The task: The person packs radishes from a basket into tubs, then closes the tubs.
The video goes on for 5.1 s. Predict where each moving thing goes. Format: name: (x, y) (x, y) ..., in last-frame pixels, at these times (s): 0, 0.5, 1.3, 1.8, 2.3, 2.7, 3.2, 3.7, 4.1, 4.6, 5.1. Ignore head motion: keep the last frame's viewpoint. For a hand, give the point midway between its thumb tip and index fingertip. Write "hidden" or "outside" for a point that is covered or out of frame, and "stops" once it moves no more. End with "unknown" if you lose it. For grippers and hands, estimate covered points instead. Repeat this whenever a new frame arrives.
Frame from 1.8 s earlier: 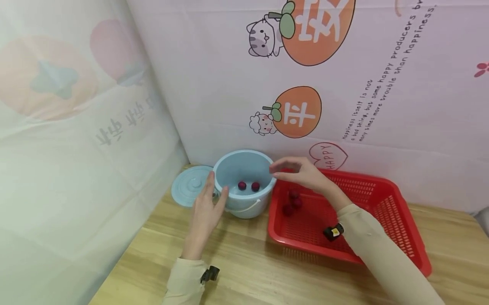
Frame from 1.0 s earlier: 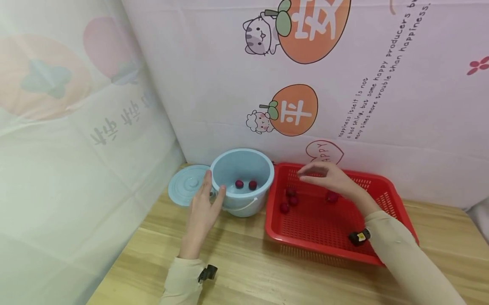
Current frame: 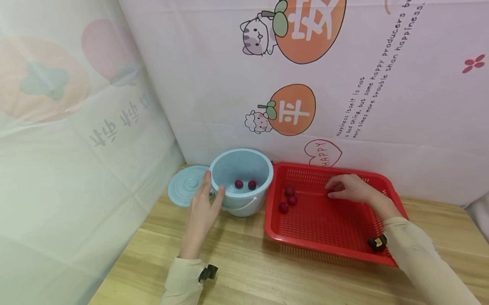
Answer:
small red radish: (330, 194) (332, 196) (330, 200) (330, 194) (318, 189) (308, 179) (295, 173) (277, 174) (273, 171) (264, 168) (258, 168)
right hand: (331, 193) (335, 196) (332, 204) (330, 196) (321, 190) (310, 182) (299, 174) (281, 174) (277, 172) (267, 168) (261, 169)

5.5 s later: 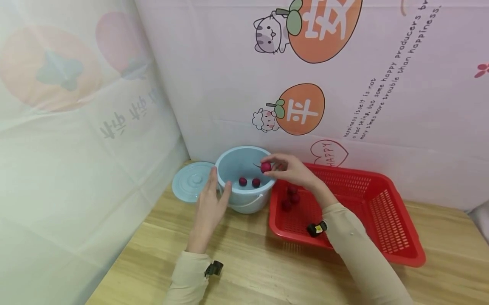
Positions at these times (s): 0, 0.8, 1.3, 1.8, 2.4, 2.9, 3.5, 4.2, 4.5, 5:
right hand: (268, 169) (263, 174) (262, 173) (265, 175) (277, 169) (293, 171) (296, 188) (294, 198) stops

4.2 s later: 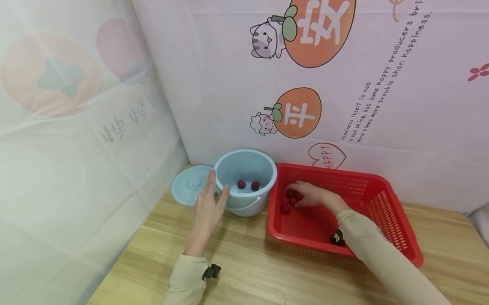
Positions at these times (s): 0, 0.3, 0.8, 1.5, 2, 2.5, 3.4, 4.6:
pair of small red radishes: (292, 197) (293, 199) (293, 199) (293, 185) (295, 173) (289, 165) (265, 173) (257, 176)
right hand: (293, 200) (293, 202) (293, 204) (293, 189) (296, 175) (291, 165) (267, 173) (257, 181)

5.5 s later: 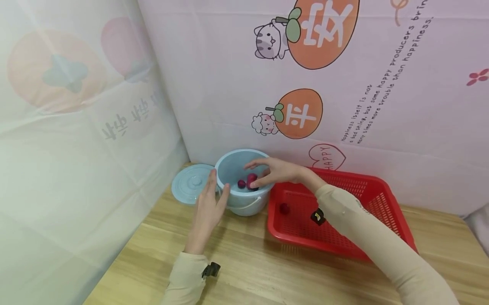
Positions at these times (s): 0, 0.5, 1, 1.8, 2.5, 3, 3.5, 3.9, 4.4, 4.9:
pair of small red radishes: (251, 180) (242, 189) stops
small red radish: (284, 208) (284, 208) (284, 208) (284, 208) (284, 208) (284, 208) (284, 208) (287, 208) (287, 196) (293, 169)
right hand: (253, 178) (256, 180) (261, 176) (266, 173) (300, 176) (294, 197) (292, 208) (287, 211) (290, 197) (297, 170)

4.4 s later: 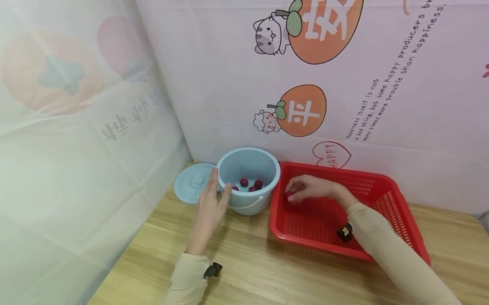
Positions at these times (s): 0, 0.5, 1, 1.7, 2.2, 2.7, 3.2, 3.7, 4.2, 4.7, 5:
small red radish: (290, 196) (296, 168) (284, 158) (270, 162) (261, 168) (257, 173) (255, 179) hidden hidden hidden hidden
right hand: (293, 197) (300, 168) (289, 158) (275, 162) (266, 169) (260, 175) (259, 183) (256, 171) (254, 181) (232, 194) (219, 194)

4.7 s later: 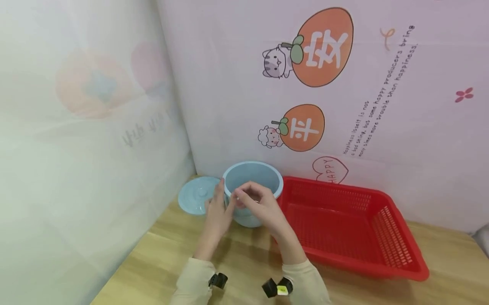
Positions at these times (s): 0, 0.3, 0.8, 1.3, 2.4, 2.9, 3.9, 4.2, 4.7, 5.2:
round light blue tub lid: (199, 195) (199, 195) (199, 195) (201, 192) (192, 202) (181, 226) (242, 194) (248, 184) (255, 179) (254, 182)
left hand: (235, 187) (221, 185) (188, 183) (189, 186) (183, 201) (170, 228) (230, 197) (237, 183) (245, 177) (243, 182)
right hand: (240, 196) (227, 198) (212, 196) (216, 188) (209, 196) (203, 221) (264, 197) (269, 184) stops

